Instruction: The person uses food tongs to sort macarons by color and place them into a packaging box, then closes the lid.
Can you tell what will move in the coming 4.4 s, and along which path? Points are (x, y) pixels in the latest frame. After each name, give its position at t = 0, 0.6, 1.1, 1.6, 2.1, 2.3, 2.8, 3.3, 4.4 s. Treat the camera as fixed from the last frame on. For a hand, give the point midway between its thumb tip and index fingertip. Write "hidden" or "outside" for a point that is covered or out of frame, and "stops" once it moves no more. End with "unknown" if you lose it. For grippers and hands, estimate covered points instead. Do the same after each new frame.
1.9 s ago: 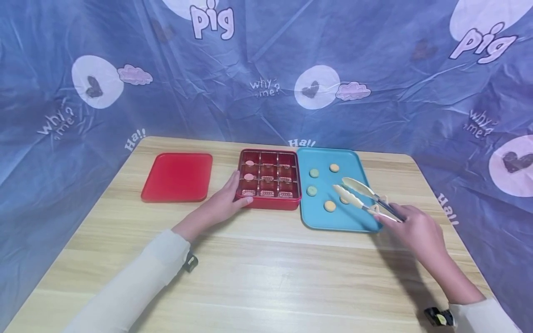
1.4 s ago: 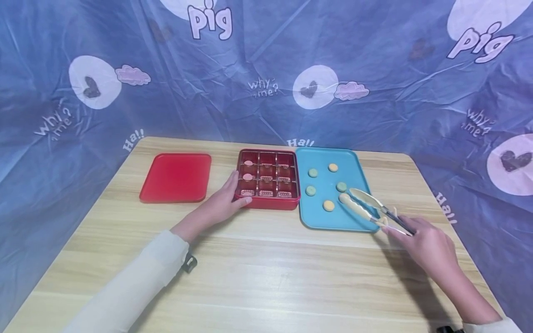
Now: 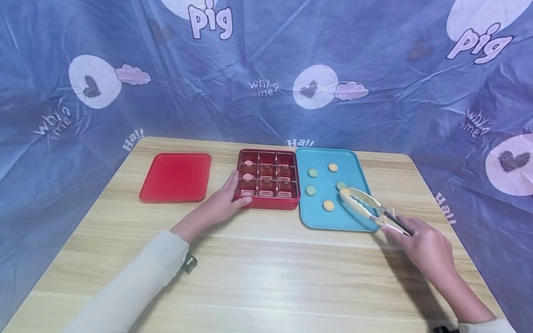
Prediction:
cream-tipped food tongs: (381, 215) (359, 202) (332, 197) (312, 196) (308, 193) (308, 193) (318, 191) (344, 195) (371, 222)
yellow macaron: (345, 193) (320, 182) (293, 180) (273, 185) (267, 188) (265, 193) stops
right hand: (399, 226) (375, 211) (347, 204) (327, 202) (320, 200) (320, 199) (332, 198) (358, 202) (386, 230)

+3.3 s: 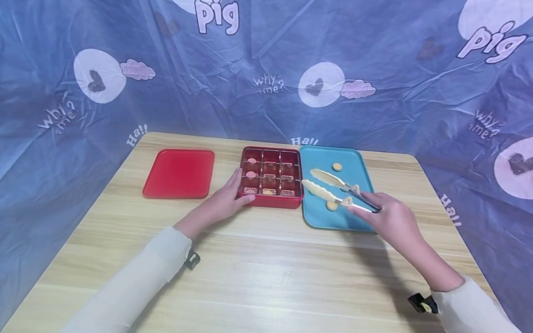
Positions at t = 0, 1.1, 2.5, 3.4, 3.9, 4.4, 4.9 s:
cream-tipped food tongs: (349, 195) (376, 223) (371, 225) (369, 219) (353, 201) (328, 187) (314, 181)
yellow macaron: (332, 205) (332, 205) (332, 204) (330, 198) (314, 182) (290, 172) (279, 168)
right hand: (363, 202) (391, 231) (387, 233) (385, 228) (369, 208) (342, 194) (327, 187)

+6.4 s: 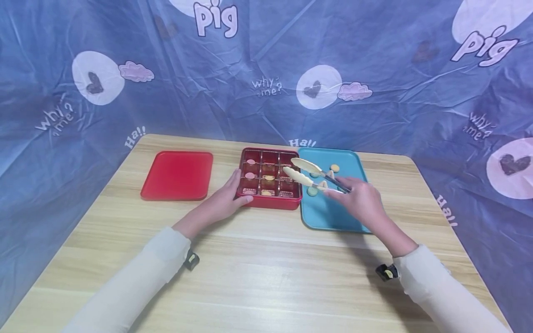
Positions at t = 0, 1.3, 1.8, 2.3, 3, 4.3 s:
cream-tipped food tongs: (324, 179) (364, 181) (363, 181) (362, 180) (348, 176) (306, 169)
yellow macaron: (335, 167) (335, 167) (334, 169) (333, 168) (315, 160) (276, 156)
right hand: (337, 185) (378, 188) (376, 186) (375, 187) (360, 182) (318, 173)

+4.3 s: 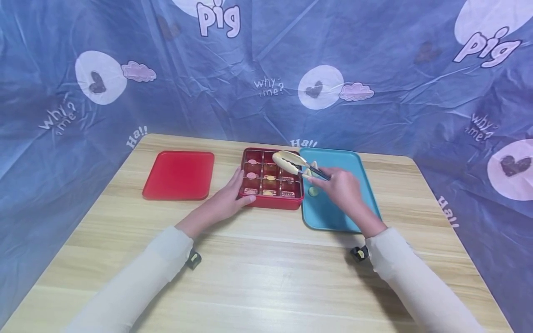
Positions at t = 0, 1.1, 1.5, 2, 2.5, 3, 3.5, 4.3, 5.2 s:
cream-tipped food tongs: (308, 169) (308, 168) (322, 172) (341, 185) (348, 200) (348, 207) (348, 209) (351, 205) (335, 204)
green macaron: (314, 191) (314, 191) (314, 191) (314, 191) (314, 191) (314, 191) (313, 191) (315, 186) (297, 185)
right hand: (320, 174) (318, 173) (334, 179) (353, 191) (361, 206) (363, 214) (362, 215) (365, 213) (350, 212)

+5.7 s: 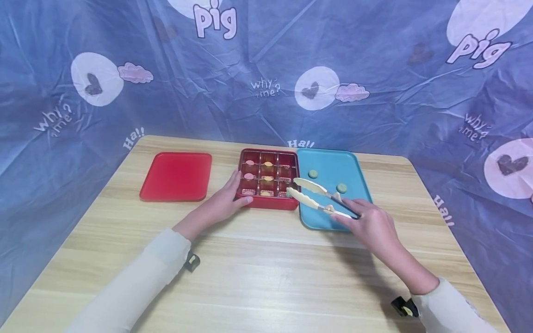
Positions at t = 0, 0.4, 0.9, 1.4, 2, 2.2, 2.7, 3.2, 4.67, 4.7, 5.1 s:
cream-tipped food tongs: (331, 203) (335, 201) (352, 200) (369, 202) (374, 207) (374, 208) (374, 209) (370, 203) (325, 185) (325, 185) (330, 185)
green macaron: (341, 188) (341, 188) (341, 188) (341, 188) (341, 188) (341, 188) (342, 189) (338, 183) (287, 177) stops
right hand: (345, 210) (348, 210) (367, 208) (384, 210) (390, 216) (389, 216) (388, 217) (385, 212) (337, 191) stops

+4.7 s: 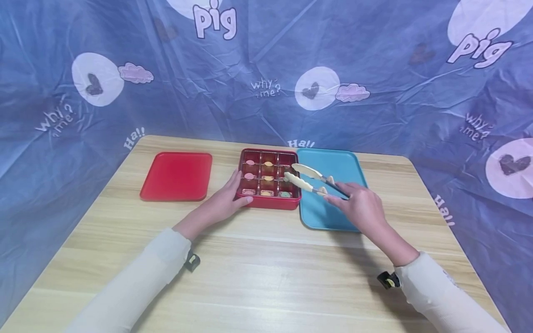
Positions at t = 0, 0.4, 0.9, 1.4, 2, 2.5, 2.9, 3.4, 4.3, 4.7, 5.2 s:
cream-tipped food tongs: (325, 185) (330, 185) (332, 181) (330, 179) (320, 167) (315, 164) (312, 164) (309, 166) (320, 165) (339, 168) (351, 177)
right hand: (337, 191) (341, 192) (344, 187) (342, 184) (335, 169) (328, 164) (325, 166) (324, 168) (333, 167) (351, 172) (367, 182)

